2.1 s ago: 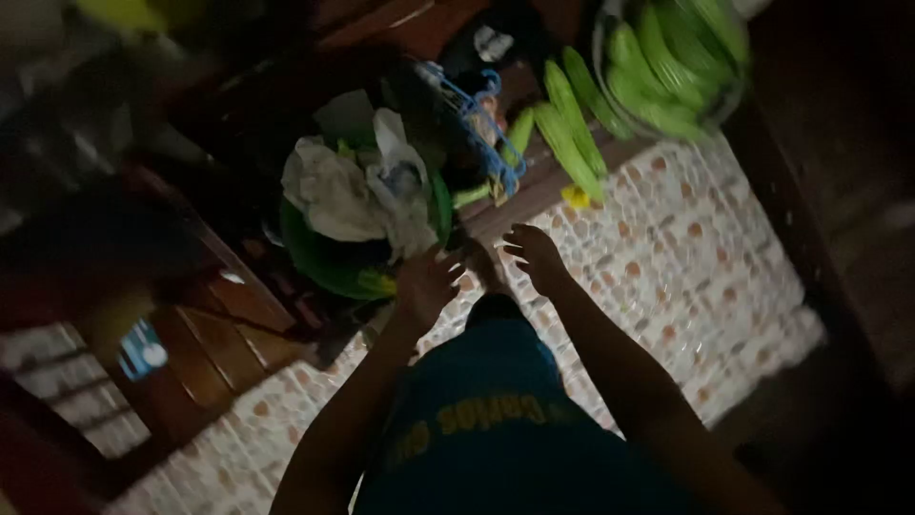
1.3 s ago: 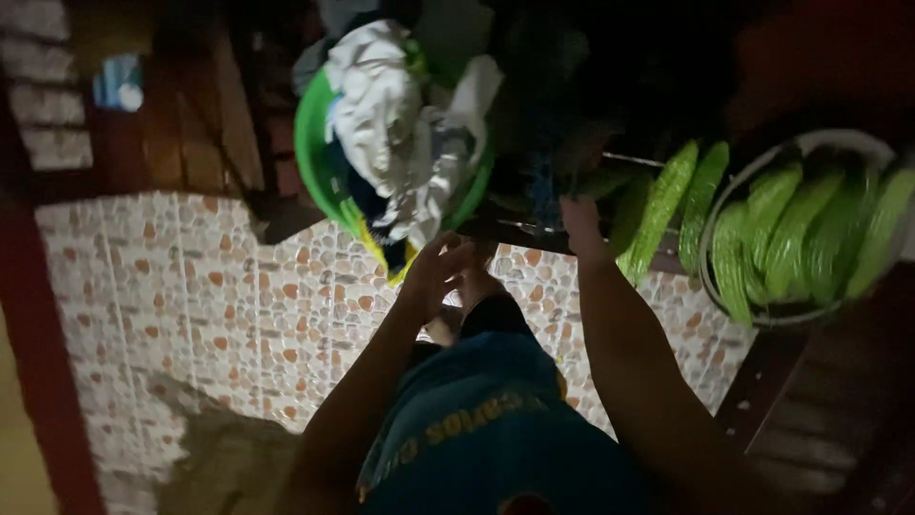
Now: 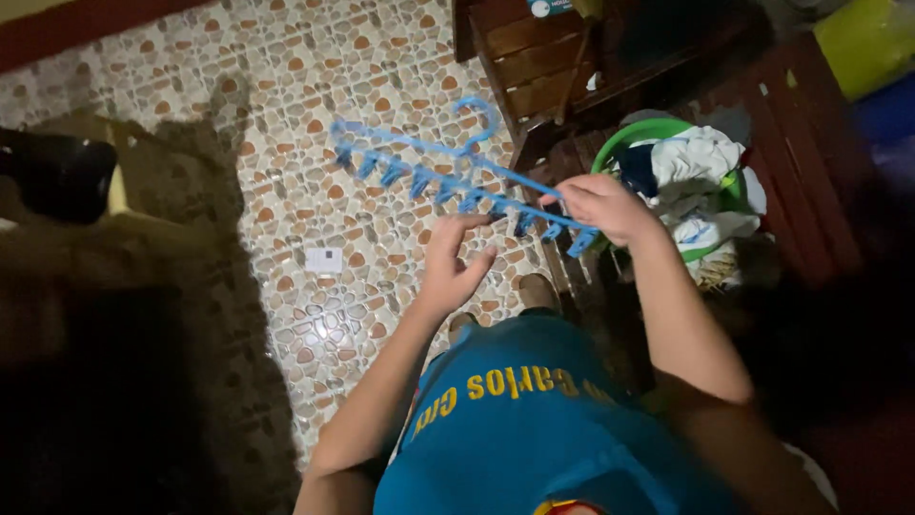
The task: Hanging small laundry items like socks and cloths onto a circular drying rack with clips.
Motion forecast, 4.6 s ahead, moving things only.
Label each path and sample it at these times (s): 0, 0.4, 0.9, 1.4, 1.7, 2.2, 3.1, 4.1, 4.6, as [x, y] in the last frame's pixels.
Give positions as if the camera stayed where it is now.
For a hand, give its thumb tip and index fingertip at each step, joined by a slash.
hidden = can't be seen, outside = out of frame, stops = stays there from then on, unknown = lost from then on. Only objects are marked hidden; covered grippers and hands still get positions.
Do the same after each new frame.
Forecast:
blue plastic clip hanger: [460, 175] [518, 175] [382, 349] outside outside outside outside hidden hidden
left hand: [492, 248]/[485, 222] [526, 214]/[514, 197] [397, 354]/[363, 356] outside outside outside outside [336, 362]/[357, 340] [578, 250]/[574, 254]
right hand: [562, 191]/[546, 202] [598, 187]/[583, 195] [468, 264]/[452, 268] [269, 416]/[260, 418] [161, 468]/[153, 471] outside outside [418, 277]/[407, 272] [658, 237]/[658, 231]

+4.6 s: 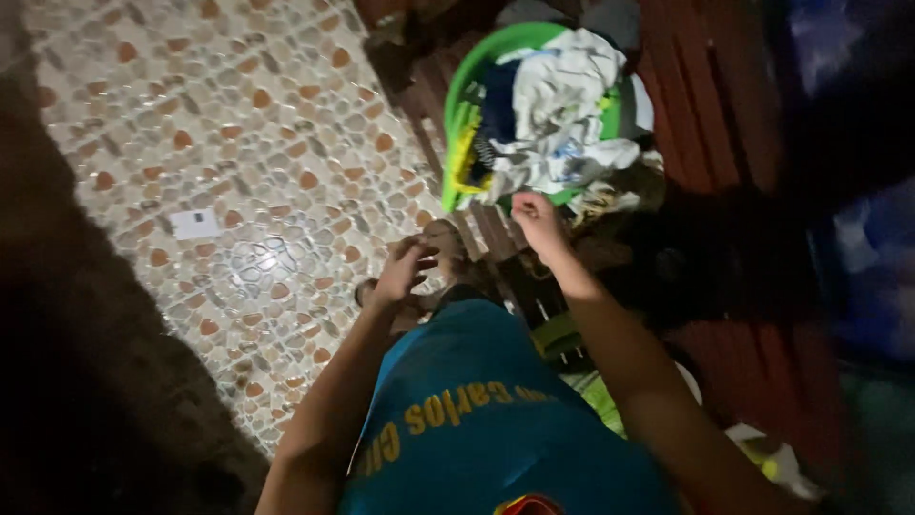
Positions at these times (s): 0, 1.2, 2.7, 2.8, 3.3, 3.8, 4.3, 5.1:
black and white striped underwear: [482, 153] [482, 153] [340, 344] [266, 377] outside outside outside outside
navy, yellow and green garment: [479, 126] [487, 137] [530, 125] [530, 125] [530, 125] hidden hidden hidden
left hand: [421, 243]/[426, 239] [477, 201]/[452, 182] [346, 324]/[335, 316] [264, 363]/[246, 362] outside outside outside outside
right hand: [513, 210]/[515, 202] [549, 144]/[555, 135] [360, 313]/[331, 285] [288, 358]/[257, 336] outside outside outside outside

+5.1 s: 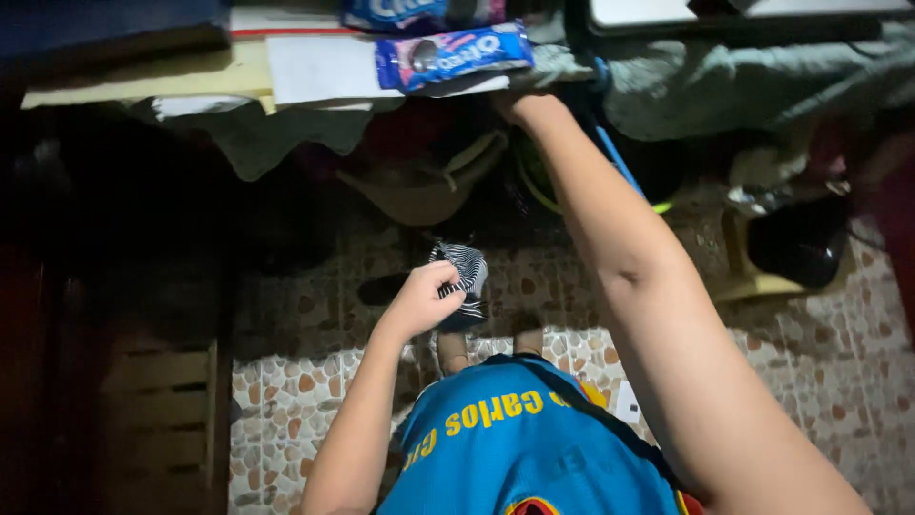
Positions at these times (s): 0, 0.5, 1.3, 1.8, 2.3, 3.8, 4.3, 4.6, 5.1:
blue plastic clip hanger: [608, 143] [636, 131] [636, 132] [633, 133] [631, 140] [609, 150] [609, 151] [616, 146] [616, 146]
black and white striped underwear: [460, 276] [462, 278] [475, 310] [481, 287] [455, 335] [420, 238] [428, 246] hidden hidden
left hand: [461, 296]/[449, 289] [478, 281]/[467, 274] [488, 233]/[486, 219] [483, 234]/[488, 234] [491, 351]/[485, 358] [422, 215]/[414, 214] [435, 208]/[431, 208] [433, 216]/[428, 207] [562, 261]/[570, 254]
right hand: [487, 78]/[486, 65] [493, 187]/[502, 186] [482, 215]/[477, 209] [476, 227]/[505, 214] [488, 233]/[499, 212] [457, 199]/[454, 181] [469, 198]/[474, 191] [468, 212]/[460, 188] [628, 304]/[624, 284]

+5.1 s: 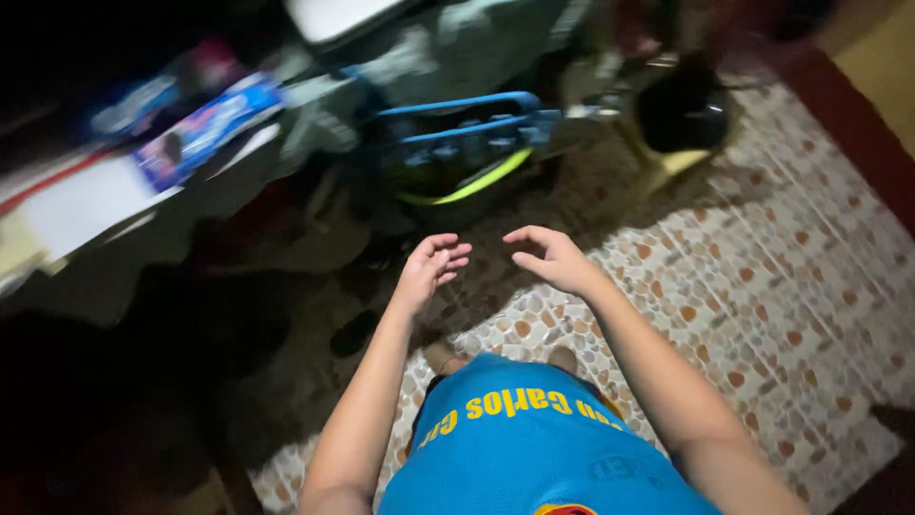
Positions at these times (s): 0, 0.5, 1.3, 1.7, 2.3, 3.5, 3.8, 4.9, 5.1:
black electric fan with pink blades: [743, 50] [743, 50] [743, 50] [743, 50] [709, 54] [656, 65] [657, 73] [728, 73] [734, 70]
left hand: [444, 250]/[453, 238] [708, 250]/[708, 242] [748, 74]/[725, 77] [758, 32]/[713, 50] [749, 52]/[702, 70] [789, 78]/[771, 52] [786, 87]/[757, 66] [778, 113]/[739, 107] [766, 108]/[732, 101]
right hand: [515, 261]/[506, 243] [751, 285]/[744, 272] [904, 94]/[904, 83] outside [792, 58]/[777, 65] [700, 160]/[697, 164] [693, 172]/[688, 165] [792, 101]/[786, 103] [842, 59]/[835, 64]

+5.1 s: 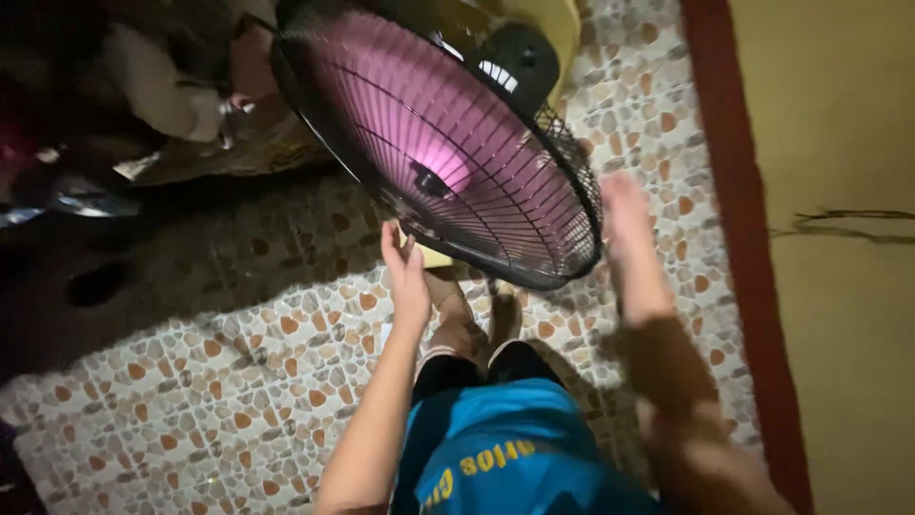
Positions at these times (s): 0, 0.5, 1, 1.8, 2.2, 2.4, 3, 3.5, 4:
black electric fan with pink blades: [440, 160] [462, 166] [477, 167] [473, 153] [460, 169] stops
left hand: [417, 250]/[387, 219] [419, 227]/[381, 202] [426, 219]/[389, 186] [433, 246]/[403, 206] [412, 271]/[393, 236] [323, 307]/[315, 282] [88, 442]/[102, 417] outside outside
right hand: [606, 185]/[605, 185] [521, 85]/[518, 105] [553, 106]/[548, 120] [538, 131]/[537, 116] [591, 83]/[602, 56] [345, 256]/[337, 241] [145, 405]/[139, 388] [24, 380]/[28, 372] outside

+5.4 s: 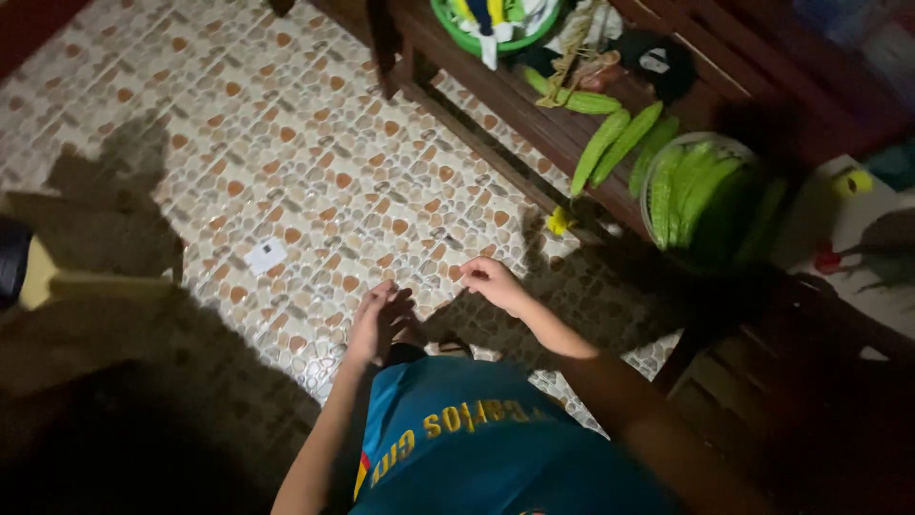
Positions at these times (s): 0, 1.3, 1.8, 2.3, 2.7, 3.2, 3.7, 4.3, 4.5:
white underwear with blue print: hidden hidden outside outside [440, 17] [312, 175] [222, 312] [122, 384] [118, 460]
navy, yellow and green garment: [483, 14] [490, 9] outside outside outside outside hidden hidden hidden
left hand: [381, 295]/[390, 284] [430, 55]/[435, 67] outside/[476, 12] [460, 3]/[459, 3] [431, 33]/[418, 23] [316, 209]/[304, 215] [269, 384]/[249, 390] [168, 469]/[164, 475] outside
right hand: [464, 280]/[461, 274] [497, 53]/[496, 53] outside outside [433, 5]/[416, 3] [307, 148]/[304, 155] [159, 244]/[166, 246] [68, 314]/[59, 310] [36, 397]/[29, 400]

